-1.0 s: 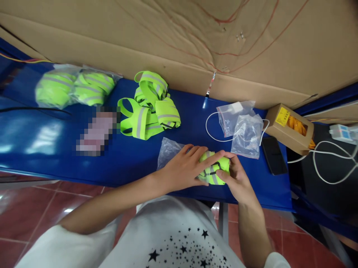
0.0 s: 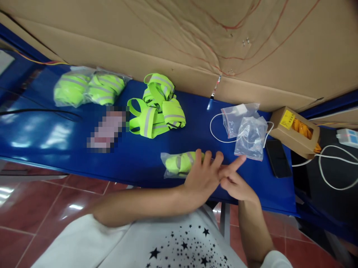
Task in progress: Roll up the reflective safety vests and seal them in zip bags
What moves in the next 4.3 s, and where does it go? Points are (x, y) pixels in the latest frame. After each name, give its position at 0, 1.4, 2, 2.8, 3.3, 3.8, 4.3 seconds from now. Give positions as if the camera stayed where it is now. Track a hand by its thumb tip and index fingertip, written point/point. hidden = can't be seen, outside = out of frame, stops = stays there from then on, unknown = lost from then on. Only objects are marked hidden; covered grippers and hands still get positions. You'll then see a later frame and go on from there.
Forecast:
neon yellow reflective vest: (185, 163) (182, 170) (182, 165) (181, 157) (180, 159) (179, 161) (178, 165)
clear zip bag: (189, 164) (188, 168) (185, 162) (185, 154) (184, 156) (183, 158) (183, 162)
left hand: (218, 169)/(243, 156) (205, 155)/(198, 163) (198, 138)/(198, 146) (192, 128)/(195, 137) (195, 138)/(199, 133) (195, 138)/(203, 139) (198, 142)/(205, 144)
right hand: (221, 182)/(205, 169) (210, 143)/(209, 143) (201, 152)/(202, 151) (206, 158)/(202, 143) (207, 155)/(204, 146) (207, 162)/(206, 160) (202, 169)/(206, 172)

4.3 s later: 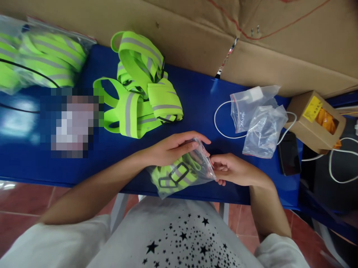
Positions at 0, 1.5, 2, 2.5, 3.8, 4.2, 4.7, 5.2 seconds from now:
neon yellow reflective vest: (176, 174) (181, 158) (182, 162) (185, 165) (185, 176) (186, 176) (185, 179) (183, 177)
clear zip bag: (182, 169) (184, 151) (186, 155) (187, 158) (188, 170) (189, 172) (188, 176) (187, 171)
left hand: (201, 145)/(210, 146) (184, 117)/(189, 129) (189, 122)/(196, 134) (198, 139)/(198, 137) (204, 147)/(202, 149) (201, 141)/(199, 145) (203, 146)/(202, 150) (197, 137)/(197, 145)
right hand: (205, 176)/(210, 176) (217, 146)/(219, 149) (215, 147)/(218, 151) (213, 149)/(216, 153) (207, 152)/(208, 153) (206, 153)/(207, 154) (203, 153)/(203, 153) (207, 151)/(207, 152)

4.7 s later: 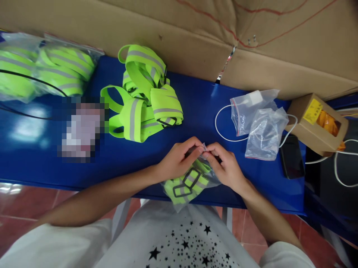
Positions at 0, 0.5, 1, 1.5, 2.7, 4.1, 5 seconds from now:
neon yellow reflective vest: (187, 182) (186, 178) (186, 157) outside outside stops
clear zip bag: (190, 179) (189, 172) (194, 151) (6, 32) outside stops
neon yellow reflective vest: (143, 115) (143, 115) (143, 115) (143, 115) (168, 162) (175, 176) (178, 178)
left hand: (204, 149)/(203, 153) (199, 141)/(198, 148) (185, 175)/(177, 143) (24, 49)/outside (202, 155)/(200, 141) (197, 151)/(202, 141) (189, 141)/(188, 122)
right hand: (205, 156)/(205, 156) (209, 154)/(209, 155) (232, 144)/(217, 142) (215, 148)/(207, 144) (205, 156)/(209, 136) unknown

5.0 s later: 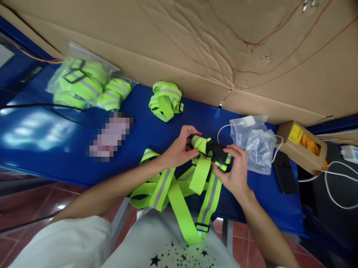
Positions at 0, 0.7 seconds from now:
neon yellow reflective vest: (185, 182) (185, 203)
left hand: (197, 150)/(197, 134) (213, 172)/(218, 162)
right hand: (215, 162)/(224, 149) (217, 186)/(224, 184)

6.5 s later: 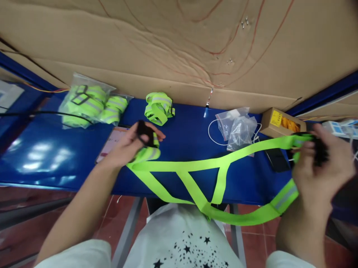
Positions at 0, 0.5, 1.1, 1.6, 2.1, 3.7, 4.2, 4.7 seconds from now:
neon yellow reflective vest: (207, 175) (199, 174) (199, 169) (194, 167) (194, 145) (200, 153) (203, 151) (202, 148)
left hand: (151, 137)/(154, 132) (208, 151)/(199, 147) (203, 151)/(197, 151) (202, 150)/(196, 150) (192, 91)/(197, 102) (215, 136)/(213, 134) (217, 142)/(216, 141) (213, 132)/(211, 130)
right hand: (292, 147)/(299, 125) (217, 145)/(203, 126) (212, 148)/(202, 126) (209, 158)/(206, 125) (207, 114)/(205, 115) (199, 128)/(197, 111) (204, 121)/(203, 113) (200, 124)/(201, 106)

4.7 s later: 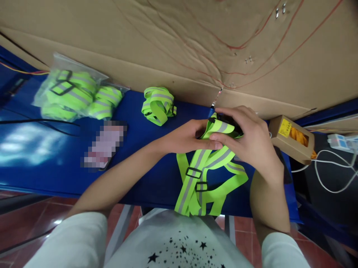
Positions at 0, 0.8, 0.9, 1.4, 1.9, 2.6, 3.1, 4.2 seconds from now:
neon yellow reflective vest: (209, 164) (205, 154) (206, 153) (204, 155) (202, 155) (202, 169) (203, 164) (205, 163)
left hand: (224, 147)/(220, 141) (216, 118)/(210, 117) (216, 119)/(211, 118) (216, 127)/(213, 121) (220, 128)/(220, 115) (221, 153)/(222, 149) (214, 166)/(214, 160) (219, 158)/(218, 151)
right hand: (209, 136)/(211, 113) (223, 131)/(213, 126) (220, 128)/(214, 122) (211, 115)/(212, 117) (214, 114)/(207, 118) (207, 143)/(204, 122) (210, 126)/(221, 145) (217, 120)/(217, 122)

